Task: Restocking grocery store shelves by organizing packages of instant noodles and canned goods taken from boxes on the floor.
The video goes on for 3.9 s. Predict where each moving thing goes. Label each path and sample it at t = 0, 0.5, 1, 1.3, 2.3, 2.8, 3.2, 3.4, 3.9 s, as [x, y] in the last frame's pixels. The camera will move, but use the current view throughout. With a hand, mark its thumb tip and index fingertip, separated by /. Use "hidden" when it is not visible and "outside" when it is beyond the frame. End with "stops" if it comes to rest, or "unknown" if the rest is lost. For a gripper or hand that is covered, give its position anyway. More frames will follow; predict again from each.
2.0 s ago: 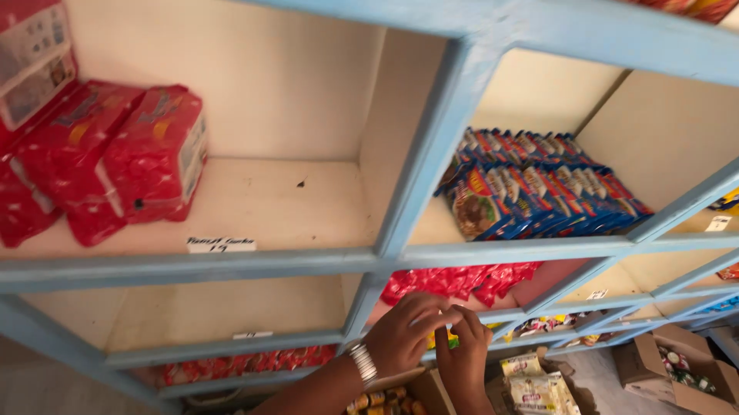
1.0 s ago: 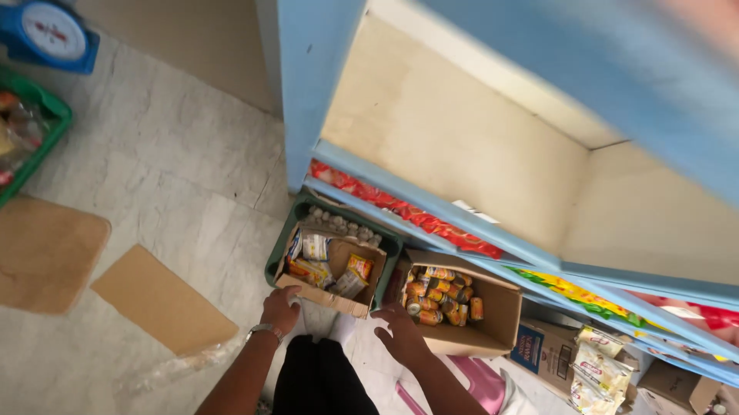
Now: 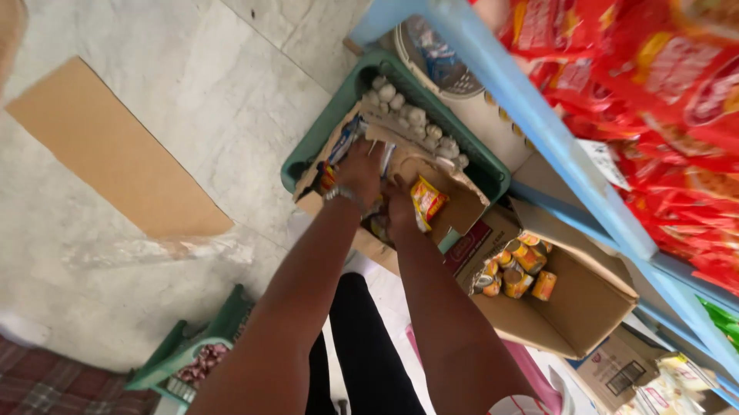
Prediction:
blue instant noodle packet: hidden [369, 148] [387, 223] [419, 275] [632, 370] outside outside outside outside
left hand: [375, 162]/[382, 139] [379, 166]/[376, 135] [386, 241]/[351, 195] [408, 275]/[398, 251] [692, 332]/[670, 323] outside outside unknown
right hand: [385, 186]/[395, 173] [374, 177]/[376, 167] [426, 230]/[432, 214] [460, 277]/[457, 263] outside outside outside outside outside

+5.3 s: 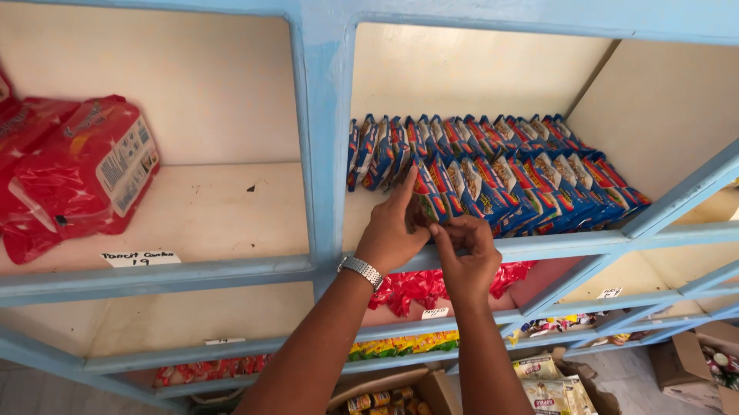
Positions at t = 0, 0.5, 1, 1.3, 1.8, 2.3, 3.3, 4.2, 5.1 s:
left hand: [433, 228]/[413, 163] [410, 219]/[388, 158] outside/[336, 395] outside outside outside outside outside outside
right hand: [436, 227]/[454, 221] [448, 230]/[462, 229] [457, 226]/[466, 226] [466, 214]/[472, 219] [380, 320]/[398, 318] outside outside [267, 413]/[269, 406] outside

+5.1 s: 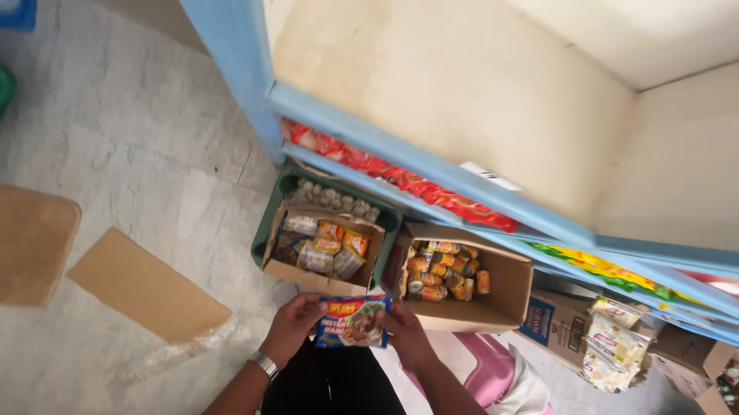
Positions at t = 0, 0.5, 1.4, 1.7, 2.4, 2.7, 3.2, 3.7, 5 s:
blue instant noodle packet: [352, 322] [371, 364] [489, 344] [669, 364] outside outside outside outside outside
left hand: [321, 306]/[325, 301] [336, 341]/[340, 338] [447, 313]/[451, 305] [707, 352]/[733, 334] outside outside outside outside [384, 326]/[399, 295]
right hand: [381, 313]/[376, 310] [398, 373]/[396, 363] [502, 366]/[507, 359] [627, 389]/[639, 364] outside outside outside outside outside

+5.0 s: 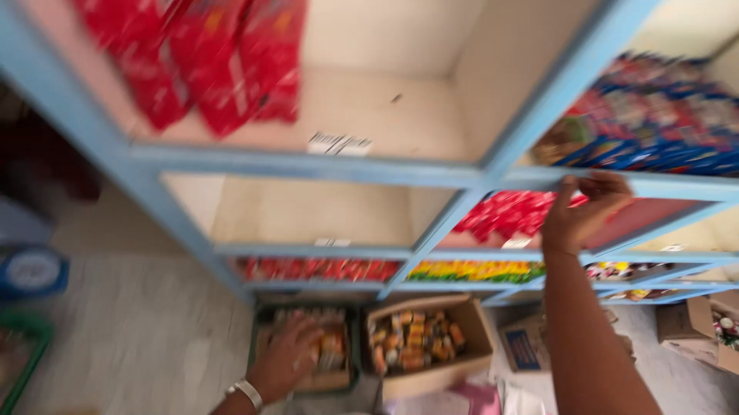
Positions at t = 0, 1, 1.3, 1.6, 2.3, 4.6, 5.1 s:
left hand: [313, 360]/[319, 333] [263, 371]/[259, 366] [275, 356]/[271, 350] [286, 333]/[285, 327] [297, 328]/[295, 312] unknown
right hand: [571, 182]/[595, 180] [326, 355]/[315, 338] [307, 356]/[298, 341] [286, 323]/[272, 315] [308, 318]/[305, 306] unknown

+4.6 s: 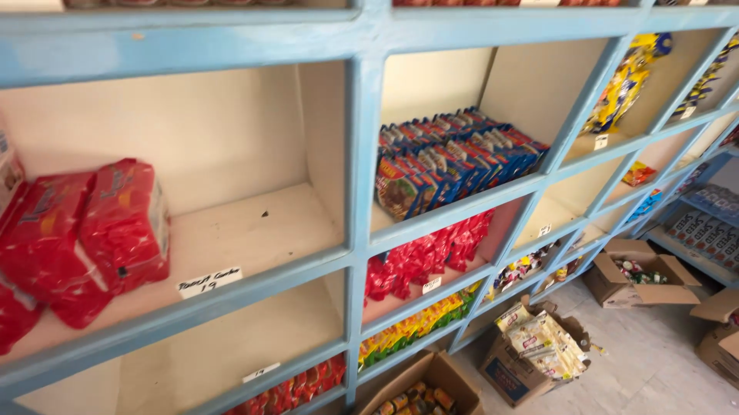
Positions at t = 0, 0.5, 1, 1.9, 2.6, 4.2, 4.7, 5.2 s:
blue instant noodle packet: hidden hidden [420, 314] [378, 192] [390, 186] hidden hidden hidden

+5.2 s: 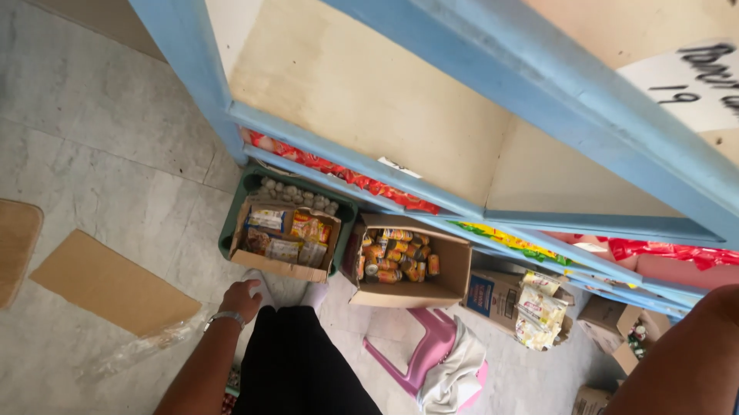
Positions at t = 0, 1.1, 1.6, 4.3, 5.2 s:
blue instant noodle packet: hidden hidden [297, 227] [490, 319] outside
left hand: [261, 294]/[258, 282] [274, 256]/[269, 242] [291, 232]/[272, 206] [469, 300]/[473, 286] outside

